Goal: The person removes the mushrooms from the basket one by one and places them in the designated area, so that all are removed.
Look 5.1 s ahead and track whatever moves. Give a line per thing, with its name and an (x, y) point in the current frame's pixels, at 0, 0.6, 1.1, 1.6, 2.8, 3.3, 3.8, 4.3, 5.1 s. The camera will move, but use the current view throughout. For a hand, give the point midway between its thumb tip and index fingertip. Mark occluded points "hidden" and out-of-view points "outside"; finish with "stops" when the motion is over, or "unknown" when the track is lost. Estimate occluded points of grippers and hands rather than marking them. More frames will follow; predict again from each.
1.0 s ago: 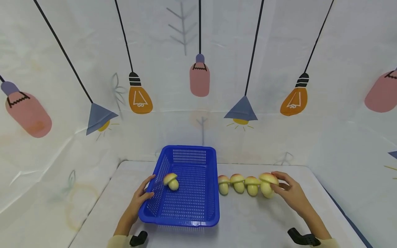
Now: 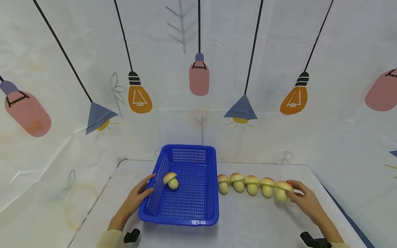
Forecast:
right hand: (289, 188) (292, 190) (291, 187) (289, 186) (292, 184) (289, 174) (262, 157) (228, 148) (182, 155)

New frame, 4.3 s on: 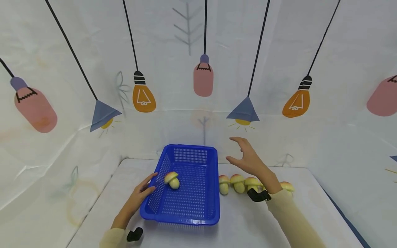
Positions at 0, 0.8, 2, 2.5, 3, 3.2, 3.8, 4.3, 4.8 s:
right hand: (229, 149) (184, 154) (171, 178) (169, 185) (171, 183) (171, 183) (171, 184) (168, 185) (167, 186)

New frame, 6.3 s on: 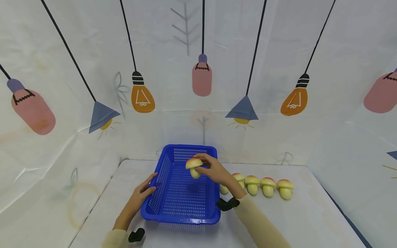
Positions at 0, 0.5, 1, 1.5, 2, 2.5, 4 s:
yellow toy mushroom with reddish cap: (194, 167) (218, 170) (252, 177) (276, 183) (290, 184) (301, 188) (302, 191)
right hand: (195, 165) (220, 167) (255, 175) (281, 180) (297, 182) (306, 186) (307, 188)

